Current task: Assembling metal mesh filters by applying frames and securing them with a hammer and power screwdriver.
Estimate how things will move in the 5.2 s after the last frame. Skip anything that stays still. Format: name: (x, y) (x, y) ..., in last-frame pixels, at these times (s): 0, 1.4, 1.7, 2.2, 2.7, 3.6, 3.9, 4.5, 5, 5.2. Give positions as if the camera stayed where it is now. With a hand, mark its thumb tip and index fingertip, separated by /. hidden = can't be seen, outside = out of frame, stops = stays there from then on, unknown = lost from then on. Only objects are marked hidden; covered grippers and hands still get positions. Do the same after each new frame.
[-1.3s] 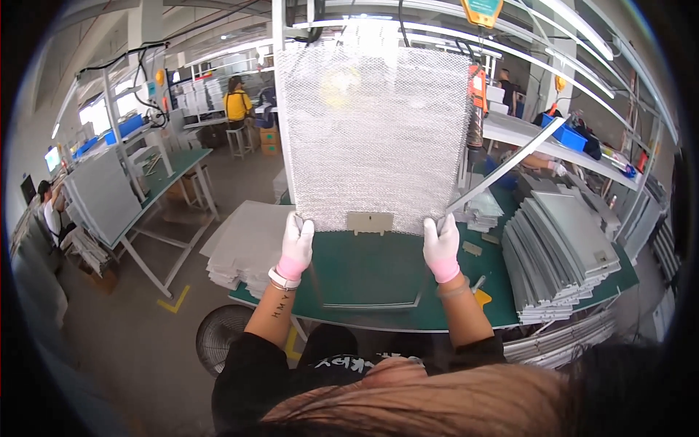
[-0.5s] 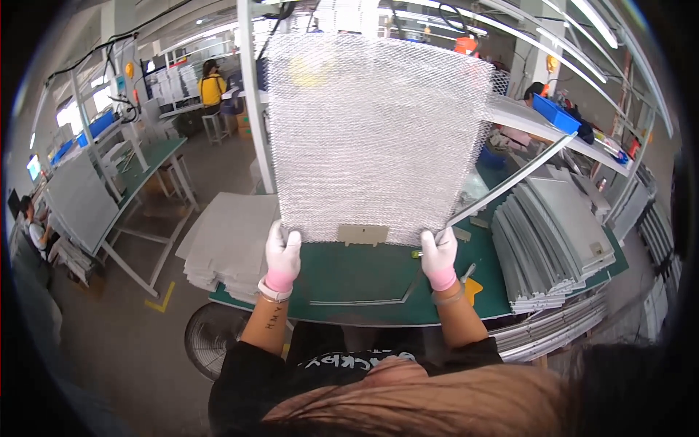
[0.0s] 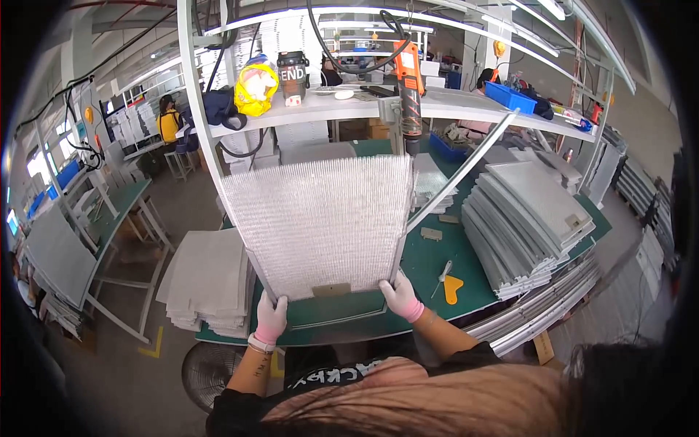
framed metal mesh filter: (322, 227) (327, 278) (339, 306) (360, 365) (358, 363) (330, 279) (332, 286) (352, 360) (352, 365) (339, 340)
left hand: (282, 297)/(278, 283) (259, 281)/(257, 266) (275, 328)/(280, 331) (300, 344)/(313, 332) (340, 328)/(349, 316) (268, 291)/(260, 286) (278, 300)/(273, 302) (305, 354)/(314, 343) (301, 352)/(310, 337) (293, 345)/(299, 339)
right hand: (382, 280)/(379, 265) (394, 246)/(391, 232) (415, 281)/(419, 289) (446, 356)/(445, 349) (431, 349)/(443, 340) (396, 260)/(394, 255) (404, 269)/(402, 264) (432, 342)/(425, 336) (433, 348)/(430, 338) (420, 321)/(417, 316)

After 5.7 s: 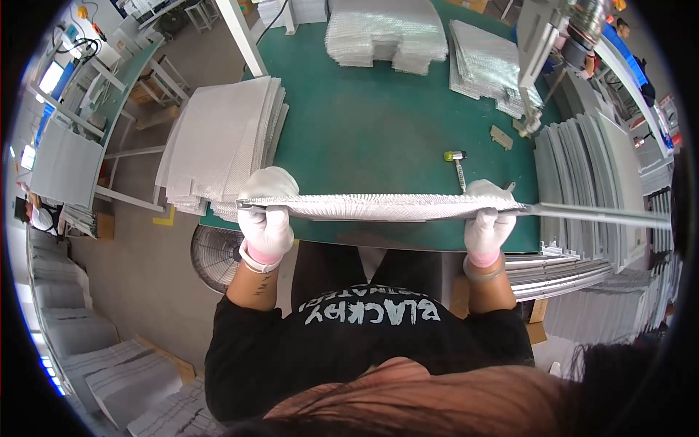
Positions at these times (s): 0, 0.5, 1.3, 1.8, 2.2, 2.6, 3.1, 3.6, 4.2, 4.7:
framed metal mesh filter: (377, 206) (379, 183) (369, 204) (372, 206) (366, 202) (353, 196) (358, 220) (348, 218) (344, 222) (344, 211)
left hand: (282, 203)/(281, 194) (275, 171)/(278, 165) (267, 179)/(273, 165) (263, 176)/(261, 165) (247, 163)/(226, 151) (242, 162)/(227, 146) (277, 174)/(258, 157) (272, 165)/(257, 159) (277, 182)/(270, 173) (278, 163)/(267, 153)
right hand: (488, 208)/(475, 193) (476, 171)/(525, 126) (466, 204)/(444, 182) (406, 199)/(373, 182) (399, 197)/(355, 179) (402, 186)/(348, 165) (422, 197)/(372, 175) (378, 176)/(344, 154) (353, 191)/(361, 170) (323, 179)/(335, 159)

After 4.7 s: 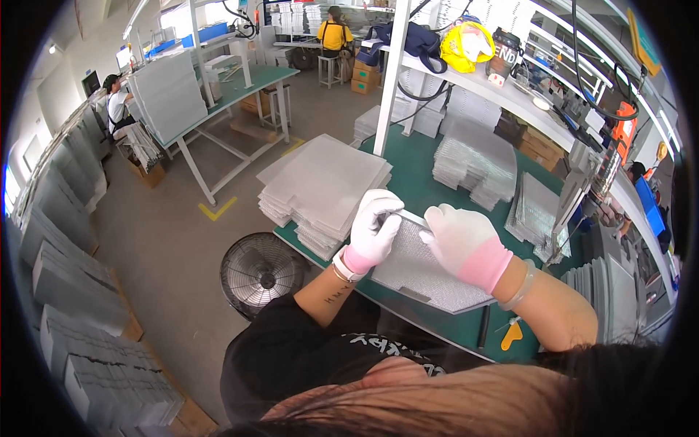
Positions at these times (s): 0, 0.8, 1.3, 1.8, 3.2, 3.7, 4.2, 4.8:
framed metal mesh filter: (426, 262) (423, 261) (430, 265) (468, 239) (437, 227) (440, 226) stops
hammer with yellow-green tip: (484, 324) (484, 324) (484, 324) (485, 302) (561, 272) (496, 302) stops
orange power screwdriver with gray feeder: (608, 164) (608, 164) (608, 164) (608, 164) (608, 164) (608, 164) (591, 181) (583, 226)
left hand: (397, 215)/(399, 204) (393, 215)/(395, 202) (391, 221)/(388, 203) (477, 226)/(492, 224) (501, 264)/(516, 227) (502, 269)/(509, 250) (503, 262)/(506, 254) (493, 272)/(498, 261)
right hand: (425, 236)/(436, 228) (417, 227)/(421, 220) (420, 242)/(430, 219) (483, 314)/(491, 303) (551, 318)/(567, 286) (495, 321)/(512, 301) (611, 146)/(612, 133) (604, 205)/(596, 179)

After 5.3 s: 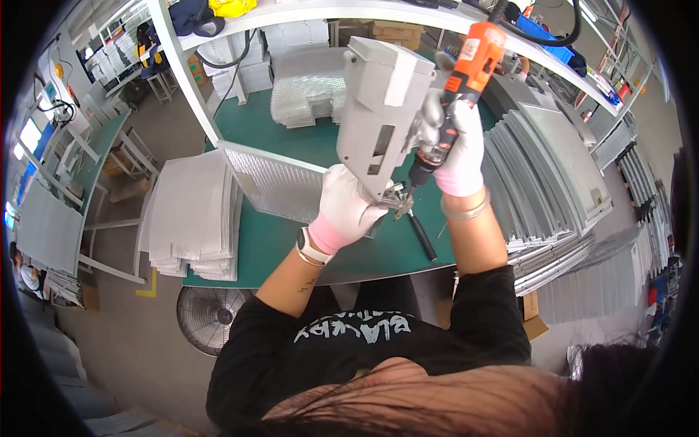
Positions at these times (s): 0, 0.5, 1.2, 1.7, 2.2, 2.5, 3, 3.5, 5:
framed metal mesh filter: (297, 188) (294, 187) (298, 186) (291, 189) (292, 188) (293, 188) (299, 185) (289, 190) (281, 184)
orange power screwdriver with gray feeder: (448, 122) (473, 103) (453, 120) (483, 108) (474, 116) (501, 107) (514, 112) (504, 92) (389, 68)
left hand: (393, 205)/(390, 183) (390, 196)/(382, 178) (387, 200)/(386, 185) (385, 197)/(382, 190) (379, 200)/(384, 187) (381, 198)/(382, 185) (384, 193)/(386, 178) (393, 191)/(375, 194) (395, 186)/(387, 185)
right hand: (467, 94)/(444, 58) (481, 71)/(462, 47) (465, 85)/(441, 57) (498, 64)/(473, 56) (484, 80)/(466, 62) (518, 71)/(500, 65) (535, 80)/(515, 73) (542, 44)/(518, 40) (406, 56)/(325, 38)

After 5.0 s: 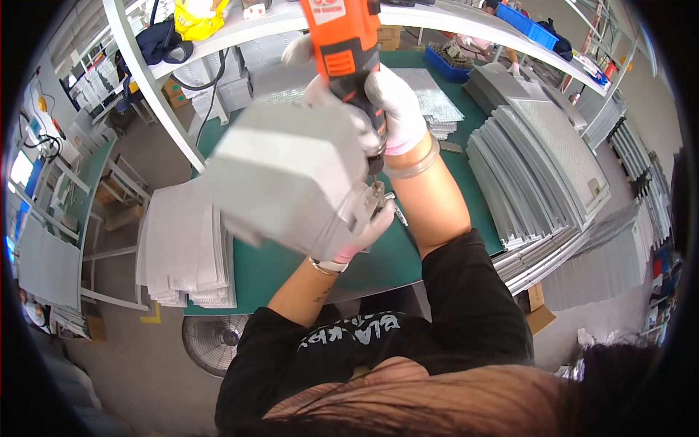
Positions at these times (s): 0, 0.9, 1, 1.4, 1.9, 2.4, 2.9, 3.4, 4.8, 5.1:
framed metal mesh filter: (268, 213) (282, 215) (278, 223) (322, 278) (370, 304) (374, 310) (378, 312) (373, 304) (337, 276) (336, 276)
hammer with yellow-green tip: (401, 216) (401, 216) (401, 216) (401, 216) (401, 216) (401, 216) (401, 216) (401, 216) (337, 218) (296, 236)
orange power screwdriver with gray feeder: (355, 98) (391, 74) (396, 67) (400, 90) (388, 170) (371, 211) (378, 225) (396, 165) hidden (454, 21)
left hand: (384, 203)/(375, 202) (373, 223)/(364, 213) (359, 263)/(346, 263) (320, 335)/(322, 323) (356, 294)/(346, 287) (366, 301)/(362, 286) (372, 306)/(368, 289) (364, 292)/(355, 283) (313, 344)/(307, 330) (316, 347)/(312, 332)
right hand: (374, 79)/(285, 66) (418, 30)/(376, 20) (436, 6)/(402, 5) (437, 22)/(392, 25) (404, 141)/(360, 87) (372, 223)/(333, 169) (383, 247)/(340, 206) (416, 156)/(357, 111) (369, 241)/(360, 215) (326, 255)/(314, 235)

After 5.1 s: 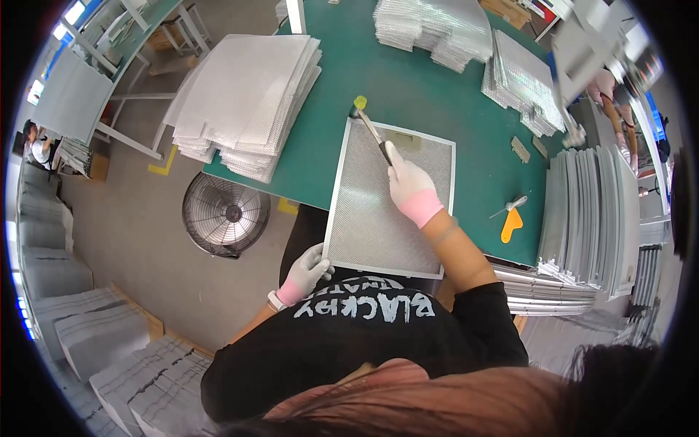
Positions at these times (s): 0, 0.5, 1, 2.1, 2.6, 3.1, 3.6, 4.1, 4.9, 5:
framed metal mesh filter: (388, 199) (384, 184) (570, 221) (631, 218) stops
hammer with yellow-green tip: (377, 138) (476, 157) (488, 156) stops
notched metal mesh sheet: (240, 93) (240, 93) (247, 78) (401, 161) (394, 155) stops
notched shiny mesh sheet: (435, 22) (435, 22) (435, 22) (435, 22) (435, 22) (434, 7) outside (439, 2) outside (448, 5)
left hand: (327, 261)/(330, 244) (304, 237)/(310, 226) (246, 120)/(232, 99) (396, 228)/(393, 201) (376, 174)/(372, 139) unknown
right hand: (392, 172)/(389, 147) (480, 188)/(484, 167) (588, 309)/(596, 300) (427, 193)/(435, 168) (471, 53)/(477, 34) (473, 41)/(469, 39) (488, 9)/(487, 1) (490, 22)/(490, 21) (508, 11)/(518, 8) (506, 19)/(527, 25)

